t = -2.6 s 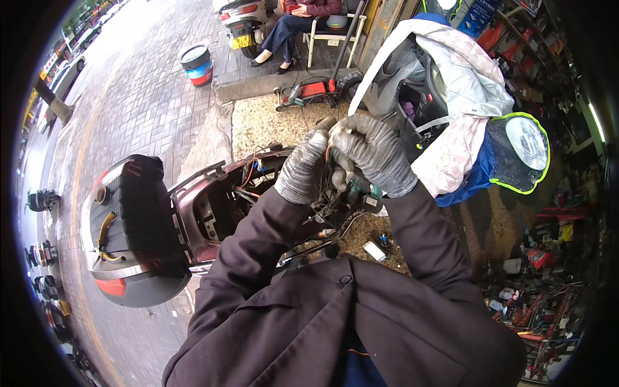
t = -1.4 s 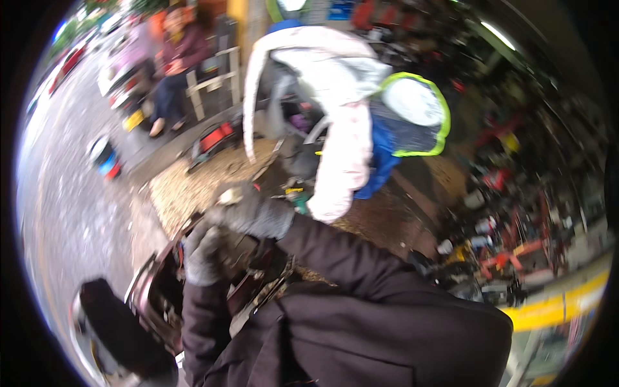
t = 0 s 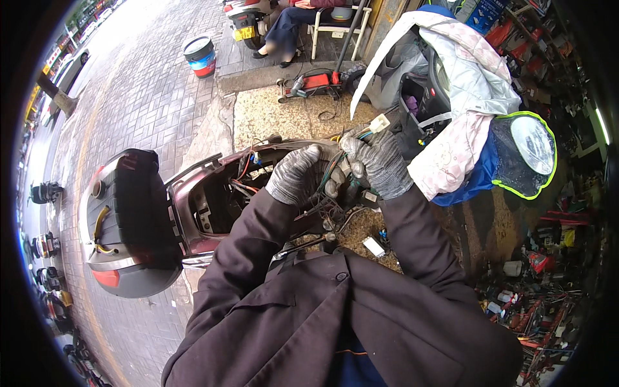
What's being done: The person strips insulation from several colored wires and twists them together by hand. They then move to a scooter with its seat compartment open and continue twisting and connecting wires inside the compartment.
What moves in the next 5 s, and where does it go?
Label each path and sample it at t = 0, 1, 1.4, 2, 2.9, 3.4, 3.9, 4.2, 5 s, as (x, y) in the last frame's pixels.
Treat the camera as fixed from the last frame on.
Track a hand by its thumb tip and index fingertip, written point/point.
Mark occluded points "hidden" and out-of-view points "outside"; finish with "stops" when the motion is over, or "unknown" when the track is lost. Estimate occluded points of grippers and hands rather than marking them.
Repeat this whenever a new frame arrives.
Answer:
colored wire harness with white connector: (350, 136) (343, 154) (337, 152) (332, 152) (329, 144) (331, 148) stops
left hand: (314, 150)/(339, 156) (334, 176)/(341, 171) (329, 174)/(331, 173) (319, 163)/(325, 167) (319, 157)/(322, 163) (322, 161)/(325, 164) (322, 162)/(324, 160) (326, 162)/(328, 165) (326, 161)/(327, 166)
right hand: (346, 141)/(346, 141) (340, 156)/(335, 155) (337, 162)/(332, 158) (337, 158)/(331, 161) (337, 149)/(331, 152) (340, 150)/(335, 155) (336, 152)/(332, 156) (341, 151)/(335, 150) (341, 155)/(333, 152)

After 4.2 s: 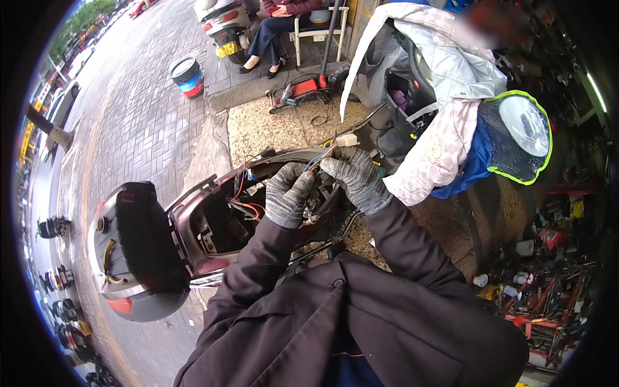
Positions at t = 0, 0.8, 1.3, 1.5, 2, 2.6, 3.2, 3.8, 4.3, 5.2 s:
colored wire harness with white connector: (317, 159) (315, 159) (318, 158) (320, 161) (314, 158) (318, 161) (322, 167) (339, 169) (332, 175) (318, 186)
left hand: (310, 175)/(312, 178) (308, 175)/(311, 179) (311, 179)/(310, 182) (311, 179)/(313, 184) (304, 177)/(303, 183) (314, 184)/(313, 184) (320, 193)/(324, 187) (331, 182)/(337, 182) (335, 165)/(346, 176) (313, 196)/(319, 195)
right hand: (323, 162)/(317, 162) (323, 167)/(316, 164) (313, 172)/(314, 170) (314, 170)/(313, 171) (308, 170)/(305, 167) (312, 172)/(311, 171) (318, 176)/(316, 174) (375, 190)/(372, 190) unknown

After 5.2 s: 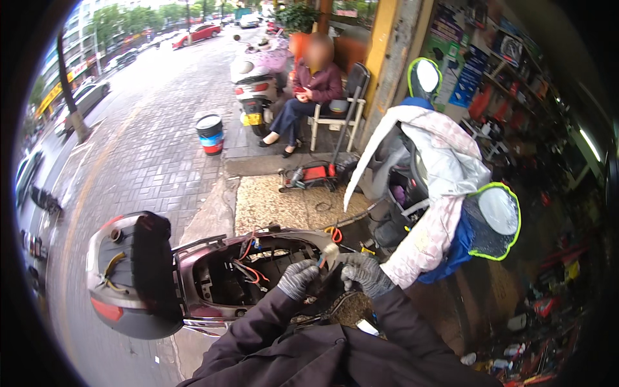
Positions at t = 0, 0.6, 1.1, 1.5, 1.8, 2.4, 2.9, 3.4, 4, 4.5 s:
colored wire harness with white connector: (322, 261) (308, 265) (314, 256) (320, 256) (312, 259) (321, 264) (285, 241) (304, 250) (284, 224) (270, 224)
left hand: (317, 268)/(321, 269) (317, 274)/(322, 268) (317, 262)/(320, 268) (324, 268)/(325, 266) (317, 267)/(321, 273) (313, 271)/(321, 279) (279, 253)/(284, 260) (298, 258)/(302, 266) (278, 233)/(286, 240) (265, 228)/(273, 234)
right hand: (348, 270)/(340, 263) (307, 262)/(306, 261) (316, 251)/(315, 253) (320, 248)/(320, 250) (313, 258)/(310, 255) (332, 252)/(330, 251) (309, 253)/(306, 249) (308, 252)/(306, 247) (327, 253)/(324, 252) (295, 280)/(300, 275)

